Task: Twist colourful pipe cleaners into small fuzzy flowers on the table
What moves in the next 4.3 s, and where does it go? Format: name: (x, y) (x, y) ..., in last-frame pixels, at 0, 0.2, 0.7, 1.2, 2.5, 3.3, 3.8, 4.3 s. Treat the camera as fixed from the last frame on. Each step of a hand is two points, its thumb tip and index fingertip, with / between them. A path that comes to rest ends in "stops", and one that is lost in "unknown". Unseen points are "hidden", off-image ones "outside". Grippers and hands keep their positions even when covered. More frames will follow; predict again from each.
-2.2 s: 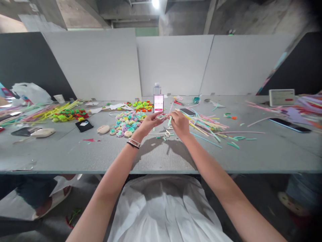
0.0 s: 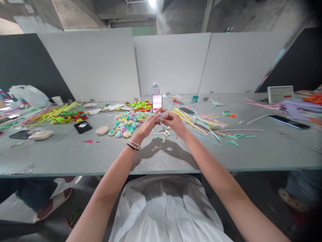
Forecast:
left hand: (160, 116)/(164, 108) (161, 115)/(164, 108) (163, 114)/(164, 119) (163, 114)/(164, 115) (162, 115)/(164, 112) (161, 113)/(163, 114) (162, 115)/(164, 116) (163, 115)/(161, 122)
right hand: (160, 120)/(165, 122) (160, 120)/(165, 120) (163, 119)/(165, 116) (161, 116)/(165, 122) (165, 116)/(167, 117) (164, 116)/(166, 118) (162, 117)/(164, 119) (165, 119)/(162, 120)

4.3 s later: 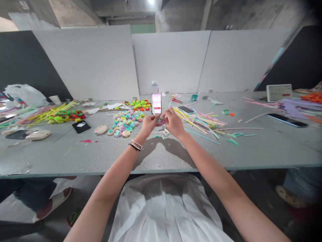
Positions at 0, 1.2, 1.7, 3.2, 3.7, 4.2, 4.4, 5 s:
left hand: (162, 114)/(160, 121) (161, 117)/(160, 123) (162, 118)/(159, 124) (161, 118)/(159, 125) (162, 115)/(161, 121) (168, 120)/(164, 122) (167, 124)/(164, 124) (163, 119)/(165, 113)

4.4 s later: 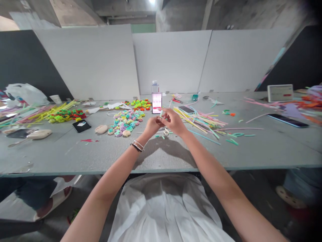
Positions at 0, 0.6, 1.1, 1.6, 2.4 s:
left hand: (167, 123)/(164, 123) (164, 118)/(166, 112) (163, 117)/(163, 115) (163, 116)/(165, 116) (162, 120)/(163, 117)
right hand: (161, 117)/(159, 112) (167, 107)/(163, 115) (163, 114)/(161, 112) (164, 115)/(163, 114) (165, 119)/(167, 122)

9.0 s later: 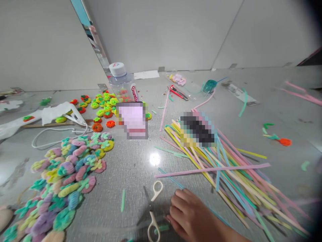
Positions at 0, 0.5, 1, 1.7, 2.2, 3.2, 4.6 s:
pink and mint green pipe cleaner flower: hidden outside (110, 239) outside outside outside outside
right hand: (168, 216)/(174, 220) (165, 221)/(172, 221) outside outside outside outside outside

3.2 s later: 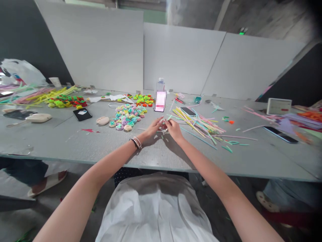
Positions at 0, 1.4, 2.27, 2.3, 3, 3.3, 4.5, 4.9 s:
left hand: (162, 122)/(163, 118) (164, 123)/(167, 124) (164, 123)/(164, 119) (164, 123)/(164, 119) (164, 124)/(165, 118) (164, 123)/(165, 119) (159, 119)/(158, 116) (162, 127)/(161, 122)
right hand: (164, 120)/(164, 126) (166, 119)/(168, 121) (163, 121)/(164, 125) (163, 121)/(164, 125) (162, 121)/(163, 128) (161, 122)/(163, 129) (158, 128)/(160, 130) (163, 124)/(168, 126)

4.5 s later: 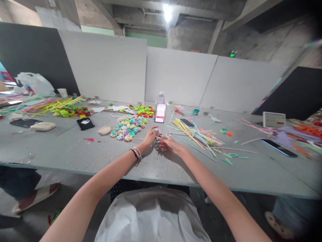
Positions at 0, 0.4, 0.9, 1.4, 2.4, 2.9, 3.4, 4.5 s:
left hand: (159, 130)/(158, 127) (162, 138)/(161, 132) (165, 135)/(165, 132) (166, 139)/(165, 130) (164, 134)/(165, 134) (165, 138)/(165, 130) (162, 131)/(158, 129) (165, 138)/(168, 139)
right hand: (158, 139)/(160, 141) (163, 135)/(168, 137) (166, 132)/(167, 137) (164, 134)/(165, 138) (164, 132)/(164, 139) (164, 132)/(165, 137) (166, 130)/(167, 134) (166, 131)/(168, 132)

